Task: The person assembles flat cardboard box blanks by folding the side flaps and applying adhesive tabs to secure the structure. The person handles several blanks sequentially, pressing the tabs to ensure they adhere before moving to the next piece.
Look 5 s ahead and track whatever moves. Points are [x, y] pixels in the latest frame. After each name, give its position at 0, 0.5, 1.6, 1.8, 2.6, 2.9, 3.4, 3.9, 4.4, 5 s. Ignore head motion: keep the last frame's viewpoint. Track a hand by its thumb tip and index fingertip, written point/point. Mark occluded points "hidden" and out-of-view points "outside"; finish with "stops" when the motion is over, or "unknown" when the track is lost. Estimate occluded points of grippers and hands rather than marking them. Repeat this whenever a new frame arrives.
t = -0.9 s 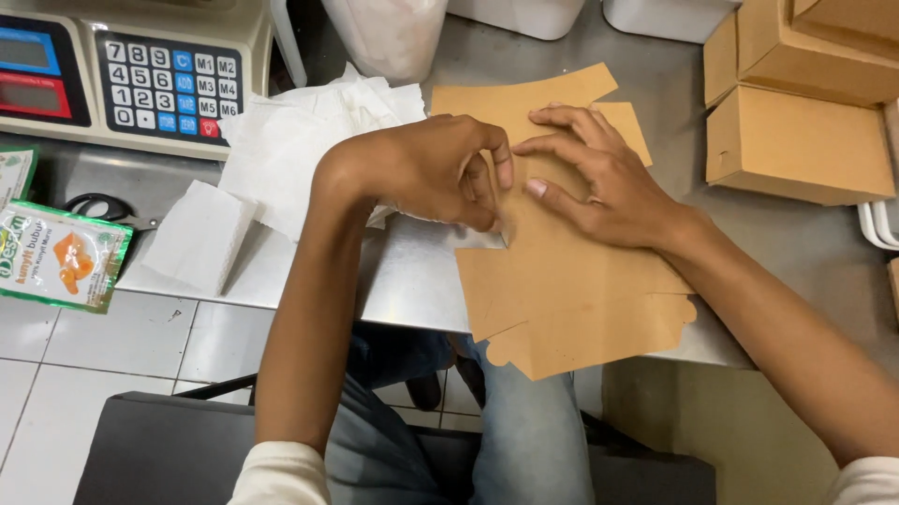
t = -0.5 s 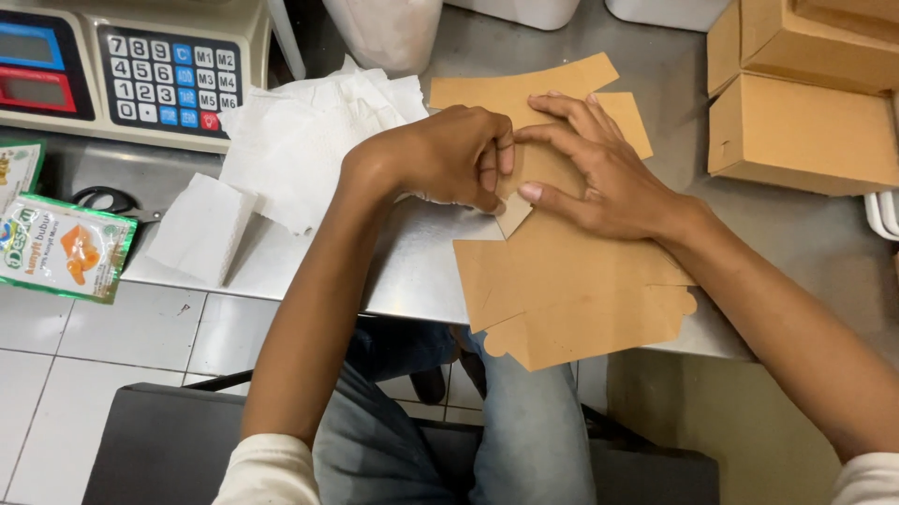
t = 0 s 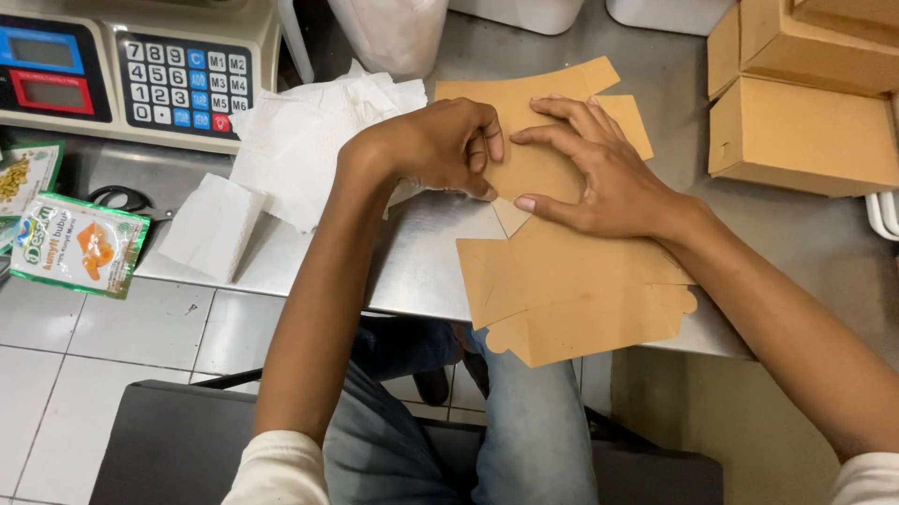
left hand: [487, 199]/[492, 165] [497, 215]/[497, 166] [508, 231]/[500, 169] [493, 201]/[496, 165] [496, 209]/[499, 166] [498, 219]/[500, 166] [507, 235]/[504, 168] [506, 232]/[503, 169] [493, 204]/[500, 166] [510, 235]/[504, 171]

